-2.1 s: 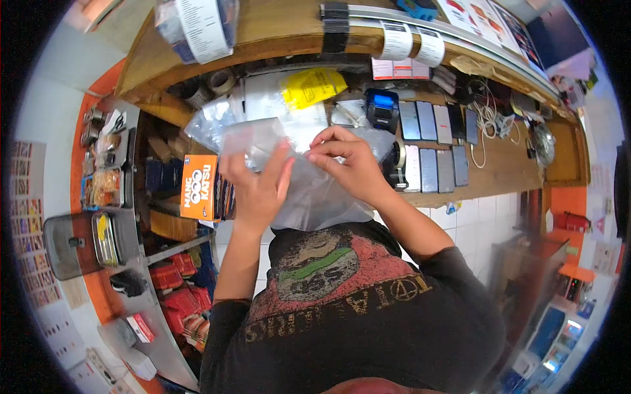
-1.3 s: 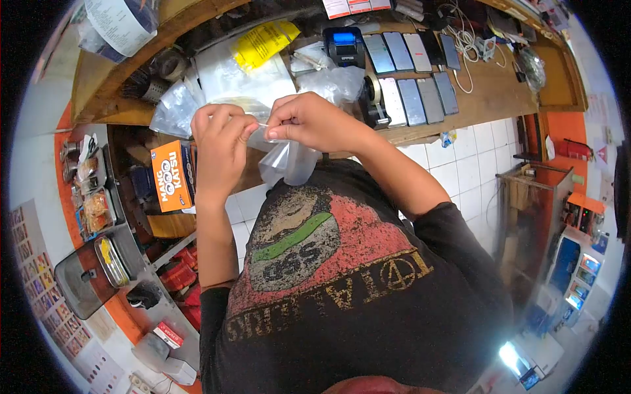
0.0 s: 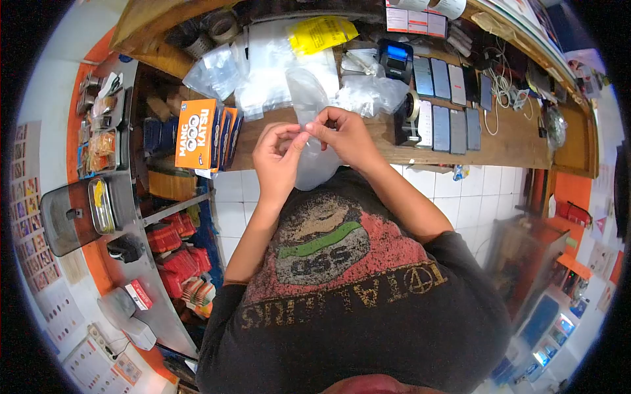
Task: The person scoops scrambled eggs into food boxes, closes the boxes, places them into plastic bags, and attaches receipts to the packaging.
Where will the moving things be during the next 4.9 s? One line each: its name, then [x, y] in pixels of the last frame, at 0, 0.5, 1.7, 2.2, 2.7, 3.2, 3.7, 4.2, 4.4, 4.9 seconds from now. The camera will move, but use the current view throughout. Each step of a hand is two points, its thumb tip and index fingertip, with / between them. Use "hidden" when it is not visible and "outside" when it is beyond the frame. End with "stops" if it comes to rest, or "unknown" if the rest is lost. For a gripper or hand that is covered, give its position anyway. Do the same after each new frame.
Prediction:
large clear plastic carrier bag: [314, 148] [326, 148] [295, 144] [289, 132] [332, 114] [349, 114] [357, 101] [345, 101] [347, 103] [350, 112]
left hand: [303, 135]/[296, 126] [328, 138]/[313, 114] [278, 109]/[279, 113] [269, 98]/[273, 96] [313, 88]/[312, 80] [323, 80]/[321, 80] [323, 84]/[324, 82] [316, 83]/[313, 81] [313, 83]/[311, 84] [317, 83]/[315, 78]
right hand: [310, 126]/[311, 131] [313, 115]/[313, 122] [288, 107]/[288, 104] [283, 106]/[288, 97] [341, 82]/[336, 79] [349, 79]/[347, 72] [350, 74]/[348, 69] [342, 78]/[342, 73] [342, 78]/[341, 76] [332, 92]/[336, 89]

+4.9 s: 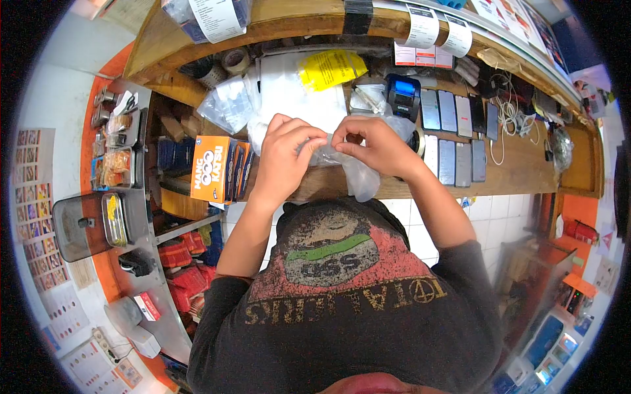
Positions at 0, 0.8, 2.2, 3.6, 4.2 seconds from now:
large clear plastic carrier bag: [353, 169] [324, 157] [320, 160] [334, 159] [311, 132]
left hand: [323, 142]/[321, 136] [316, 150]/[313, 149] [256, 158]/[253, 171] [278, 168]/[267, 156] [259, 163]/[252, 159]
right hand: [337, 149]/[341, 145] [343, 156]/[342, 151] [373, 147]/[379, 143] [388, 146]/[391, 138] [378, 103]/[388, 87]

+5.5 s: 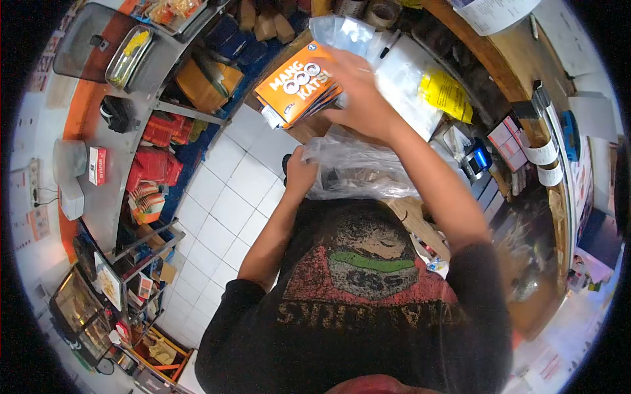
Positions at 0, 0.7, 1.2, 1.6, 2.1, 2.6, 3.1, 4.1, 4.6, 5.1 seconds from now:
large clear plastic carrier bag: [360, 167] [371, 154] [342, 168] [346, 149] [337, 163] [360, 165] [387, 164] [322, 162] [351, 148] [350, 173]
orange and blue Mang Katsu box: [299, 84] [375, 75] [390, 161] [384, 160] [359, 144] [391, 151] [391, 151] hidden hidden hidden
orange and blue Mang Katsu box: [315, 106] [315, 106] [315, 106] [315, 106] [315, 106] [315, 106] [315, 106] [345, 122] [374, 149] [360, 149]
orange and blue Mang Katsu box: [328, 104] [328, 104] [328, 104] [328, 104] [328, 104] [328, 104] [328, 104] [328, 104] [328, 104] [298, 97]
left hand: [313, 161]/[310, 153] [331, 132]/[327, 119] [354, 134]/[348, 134] [339, 126]/[336, 120] [322, 130]/[320, 124] [308, 123]/[303, 114] [325, 131]/[323, 120] [306, 127]/[317, 133] [354, 135]/[356, 122] [326, 172]/[334, 160]
right hand: [331, 110]/[318, 60] [387, 99]/[389, 47] [397, 190]/[386, 139] [378, 185]/[381, 142] [357, 166]/[357, 123] [415, 159]/[430, 139] [470, 147]/[474, 125] [365, 169]/[343, 109] [374, 177]/[380, 128] [306, 103]/[284, 72]

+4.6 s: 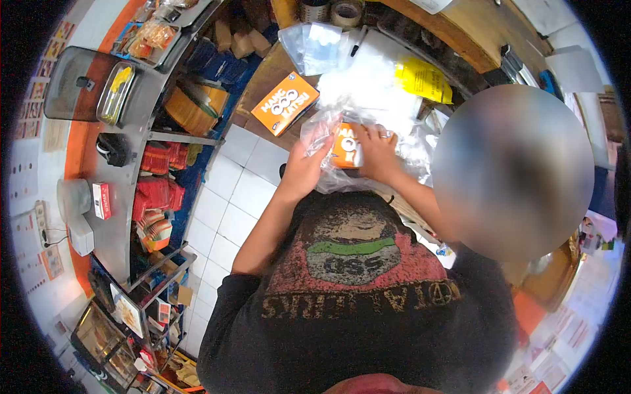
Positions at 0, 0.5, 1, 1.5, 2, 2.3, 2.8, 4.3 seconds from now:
large clear plastic carrier bag: [330, 148] [335, 172] [321, 170] [323, 161] [365, 157] [373, 148] [360, 152] [460, 170]
orange and blue Mang Katsu box: [285, 103] [273, 108] [325, 122] [373, 138] [352, 151] stops
crumpled clear plastic bag: [418, 150] [418, 150] [418, 150] [418, 150] [418, 150] [418, 150] [418, 150] [495, 160]
left hand: [325, 135]/[327, 123] [308, 174]/[314, 162] [297, 161]/[289, 157] [303, 150]/[312, 136] [322, 144]/[339, 120] [301, 99]/[321, 79] [274, 119]/[279, 117] [481, 136]/[473, 128]
right hand: [359, 172]/[357, 124] [281, 114]/[256, 88] [288, 106]/[266, 48] [387, 169]/[386, 113] [352, 175]/[359, 128] [446, 211]/[456, 193] [444, 154]/[459, 150] [513, 205]/[515, 201]

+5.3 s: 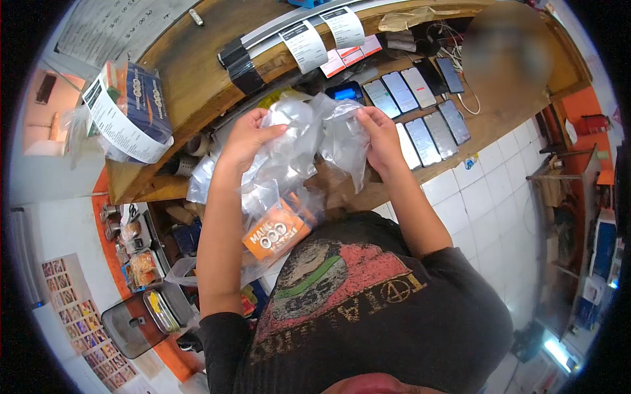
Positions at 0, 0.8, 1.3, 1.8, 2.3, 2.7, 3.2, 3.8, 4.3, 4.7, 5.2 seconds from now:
large clear plastic carrier bag: [271, 222] [271, 222] [271, 222] [271, 222] [271, 222] [253, 247] [233, 264] [221, 272] [243, 251] [250, 247] [249, 241]
crumpled clear plastic bag: [286, 143] [253, 154] [259, 153] [304, 89] [317, 90] stops
small clear plastic pouch: [345, 143] [344, 164] [339, 163] [354, 214] [350, 159] [241, 251] hidden hidden hidden hidden hidden
left hand: [286, 127]/[280, 117] [251, 120]/[248, 116] [258, 125]/[256, 120] [304, 92]/[283, 87] [186, 243]/[154, 218] [213, 252]/[198, 245] [206, 299]/[195, 296] [197, 299]/[194, 297] [188, 298]/[183, 293] [201, 292]/[188, 280] [215, 295]/[190, 285]
right hand: [360, 111]/[355, 113] [355, 141]/[353, 141] [348, 152]/[348, 151] [354, 212]/[353, 208] [358, 156]/[348, 148] [249, 242]/[244, 245] [235, 274]/[231, 273] [256, 264]/[255, 263] [281, 237]/[281, 217] [283, 224]/[276, 216] [268, 212]/[257, 207]

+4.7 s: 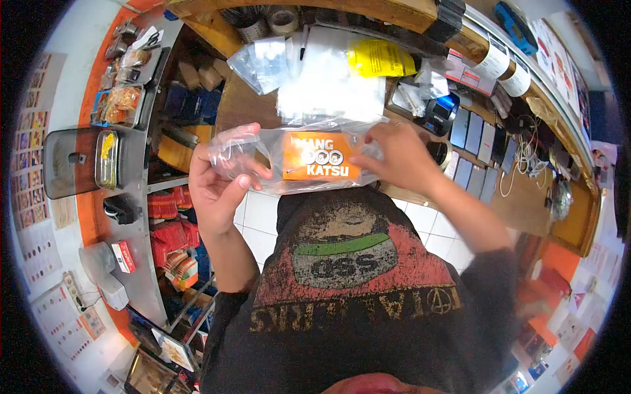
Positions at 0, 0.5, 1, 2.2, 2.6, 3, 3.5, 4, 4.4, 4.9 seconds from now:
large clear plastic carrier bag: [306, 156] [324, 151] [326, 148] [326, 151] [328, 150] [328, 151] [331, 148] [334, 143] [313, 135] [317, 146]
orange and blue Mang Katsu box: [320, 157] [320, 157] [320, 157] [333, 146] [332, 147] [332, 148] [334, 146] [336, 154] [335, 152] [337, 143]
thin white cable tie: hidden hidden hidden hidden hidden [436, 122] [435, 111] [356, 138] hidden hidden
left hand: [246, 174]/[230, 146] [247, 187]/[217, 153] [323, 170]/[323, 142] [349, 162]/[340, 147] [346, 158]/[342, 140] [348, 160]/[343, 144] [355, 162]/[349, 145] [351, 153]/[351, 131] [343, 143]/[336, 134] [316, 153]/[315, 132]
right hand: [368, 160]/[367, 148] [430, 151]/[418, 137] [313, 166]/[317, 130] [403, 93]/[405, 94] [416, 106]/[420, 105] [428, 130]/[424, 124] [432, 116]/[429, 111] [349, 132]/[344, 126] [343, 142]/[334, 119] [335, 152]/[332, 128]

